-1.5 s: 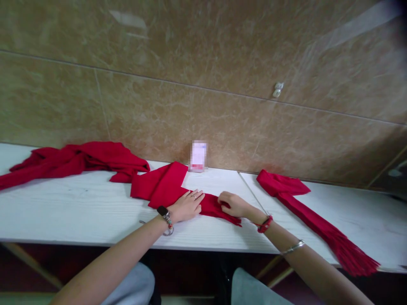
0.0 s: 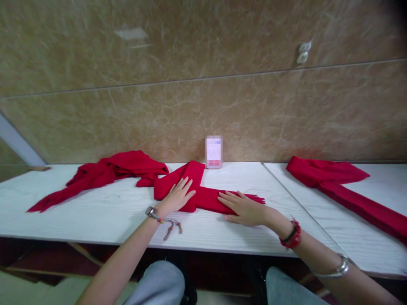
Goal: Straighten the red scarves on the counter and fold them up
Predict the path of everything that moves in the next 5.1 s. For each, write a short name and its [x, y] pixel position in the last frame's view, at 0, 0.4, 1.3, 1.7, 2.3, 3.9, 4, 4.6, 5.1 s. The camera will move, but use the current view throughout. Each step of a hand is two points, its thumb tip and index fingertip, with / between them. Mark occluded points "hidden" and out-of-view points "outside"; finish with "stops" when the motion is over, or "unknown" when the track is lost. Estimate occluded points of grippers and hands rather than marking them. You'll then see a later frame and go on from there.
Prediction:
red fringed scarf: [193, 186] [188, 191] [198, 187] [200, 191] [204, 204] [204, 200] [204, 199] [209, 206] [255, 200]
left hand: [191, 191]/[190, 180] [173, 186]/[168, 178] [175, 194]/[179, 188] [173, 190]/[175, 184] [176, 195]/[179, 192] [181, 199]/[173, 179] [179, 198]/[171, 178] [173, 199]/[172, 181] [223, 179]/[220, 172]
right hand: [222, 217]/[216, 198] [196, 203]/[192, 188] [186, 212]/[179, 204] [181, 216]/[173, 212] [181, 188]/[175, 184] [199, 167]/[197, 164] [198, 168]/[196, 164] [203, 172]/[203, 169] [266, 170]/[264, 166]

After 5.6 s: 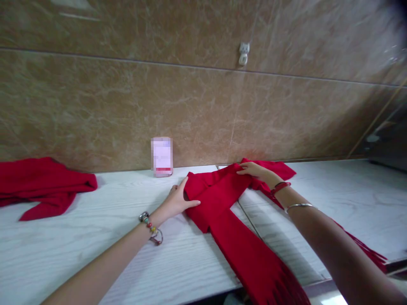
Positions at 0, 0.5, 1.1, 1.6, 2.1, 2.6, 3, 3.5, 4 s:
red fringed scarf: [216, 208] [221, 204] [251, 177] [262, 176] [262, 181] [266, 181] stops
right hand: [236, 173]/[234, 171] [246, 173]/[245, 167] [291, 139]/[291, 129] [290, 150]/[290, 146] [284, 161]/[283, 157] [291, 157]/[291, 152] [290, 161]/[290, 158] [290, 155]/[292, 151] [287, 156]/[288, 153]

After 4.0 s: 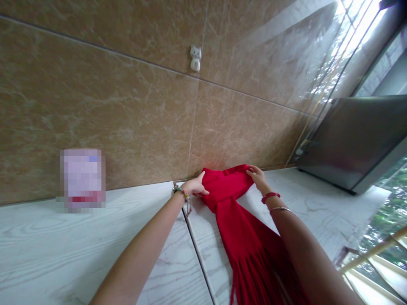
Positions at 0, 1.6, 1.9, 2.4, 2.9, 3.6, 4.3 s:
red fringed scarf: [226, 200] [231, 210] [229, 213] [228, 213] [231, 215] [240, 215] [244, 214]
left hand: [210, 196]/[203, 173] [226, 201]/[226, 191] [226, 201]/[226, 191] [226, 202]/[226, 191] [228, 220]/[233, 201] [235, 227]/[240, 210] [242, 234]/[250, 218]
right hand: [245, 171]/[245, 167] [251, 242]/[246, 218] [245, 249]/[239, 215] [243, 245]/[238, 215] unknown

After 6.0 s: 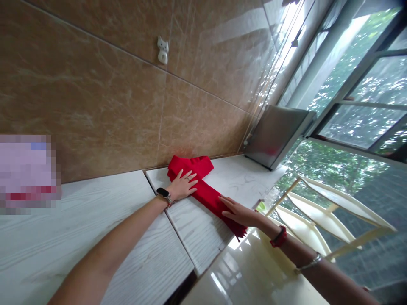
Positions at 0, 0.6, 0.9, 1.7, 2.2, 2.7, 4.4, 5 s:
red fringed scarf: [202, 190] [202, 186] [201, 185] [194, 185] [193, 184] [193, 188] [196, 186] [197, 185]
left hand: [198, 190]/[201, 184] [206, 205]/[213, 199] [206, 206]/[214, 201] [182, 175]/[181, 169] [181, 168]/[183, 166] [184, 184]/[188, 176] [185, 186]/[193, 177] [184, 188]/[194, 180]
right hand: [222, 211]/[216, 199] [245, 224]/[249, 232] [227, 207]/[227, 213] [194, 173]/[190, 168] [191, 164]/[188, 166] [187, 173]/[184, 166] [201, 176]/[197, 176] [203, 177]/[199, 177]

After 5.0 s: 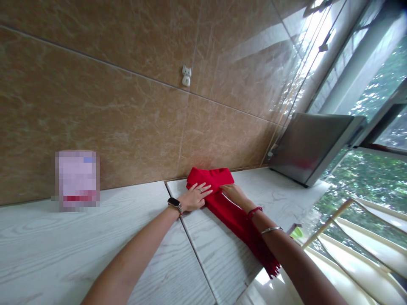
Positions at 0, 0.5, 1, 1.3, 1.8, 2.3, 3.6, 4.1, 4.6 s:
red fringed scarf: [216, 198] [214, 198] [209, 199] [206, 195] [211, 200] stops
red fringed scarf: hidden hidden hidden hidden outside outside outside outside [67, 259]
right hand: [222, 190]/[218, 189] [212, 184]/[209, 178] [206, 189]/[205, 180] [203, 191]/[201, 181] [175, 195]/[175, 188] [44, 257]/[52, 241] outside outside [135, 204]/[133, 200]

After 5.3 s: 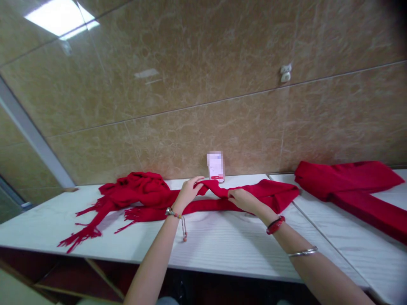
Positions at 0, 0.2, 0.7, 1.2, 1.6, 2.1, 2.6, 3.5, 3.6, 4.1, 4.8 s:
red fringed scarf: [218, 195] [218, 202] [219, 201] [224, 201] [219, 198] [219, 196] [224, 189] [238, 198] [237, 198] [240, 196] [238, 201]
left hand: [202, 185]/[206, 180] [214, 192]/[217, 189] [204, 198]/[208, 192] [220, 186]/[228, 173] [187, 202]/[188, 192] [214, 184]/[217, 175] [198, 183]/[200, 179] [213, 216]/[215, 191] [210, 212]/[214, 191] [213, 220]/[217, 188] [231, 223]/[235, 193]
right hand: [230, 196]/[227, 198] [227, 200]/[221, 188] [233, 185]/[233, 187] [229, 191]/[225, 182] [241, 180]/[241, 174] [228, 186]/[226, 179] [255, 171]/[253, 169] unknown

